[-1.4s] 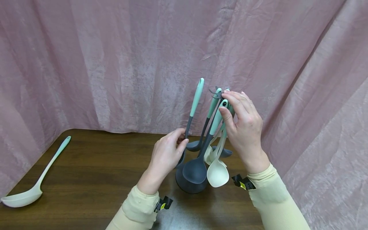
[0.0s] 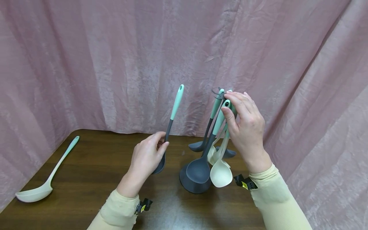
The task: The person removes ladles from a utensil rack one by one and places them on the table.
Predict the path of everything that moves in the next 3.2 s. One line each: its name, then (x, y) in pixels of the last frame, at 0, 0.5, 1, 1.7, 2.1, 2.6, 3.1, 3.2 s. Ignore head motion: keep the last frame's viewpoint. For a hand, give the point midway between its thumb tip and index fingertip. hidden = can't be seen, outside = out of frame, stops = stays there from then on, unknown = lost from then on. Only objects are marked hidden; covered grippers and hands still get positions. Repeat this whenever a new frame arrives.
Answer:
gray ladle with mint handle: (169, 128) (160, 129) (152, 130) (141, 132) (134, 134) (128, 136) (123, 138) (121, 138)
left hand: (166, 140) (158, 140) (149, 142) (138, 144) (131, 145) (124, 146) (119, 147) (118, 148)

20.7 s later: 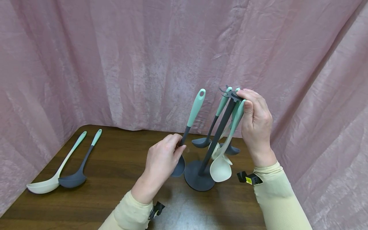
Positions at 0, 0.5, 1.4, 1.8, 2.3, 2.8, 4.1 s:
gray ladle with mint handle: hidden (173, 133) (158, 133) (152, 133) (144, 131) (139, 131) (128, 134)

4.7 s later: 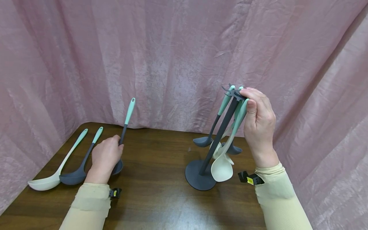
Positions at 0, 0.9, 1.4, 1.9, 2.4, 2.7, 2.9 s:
gray ladle with mint handle: hidden (118, 139) (114, 143) (110, 146) (105, 150) stops

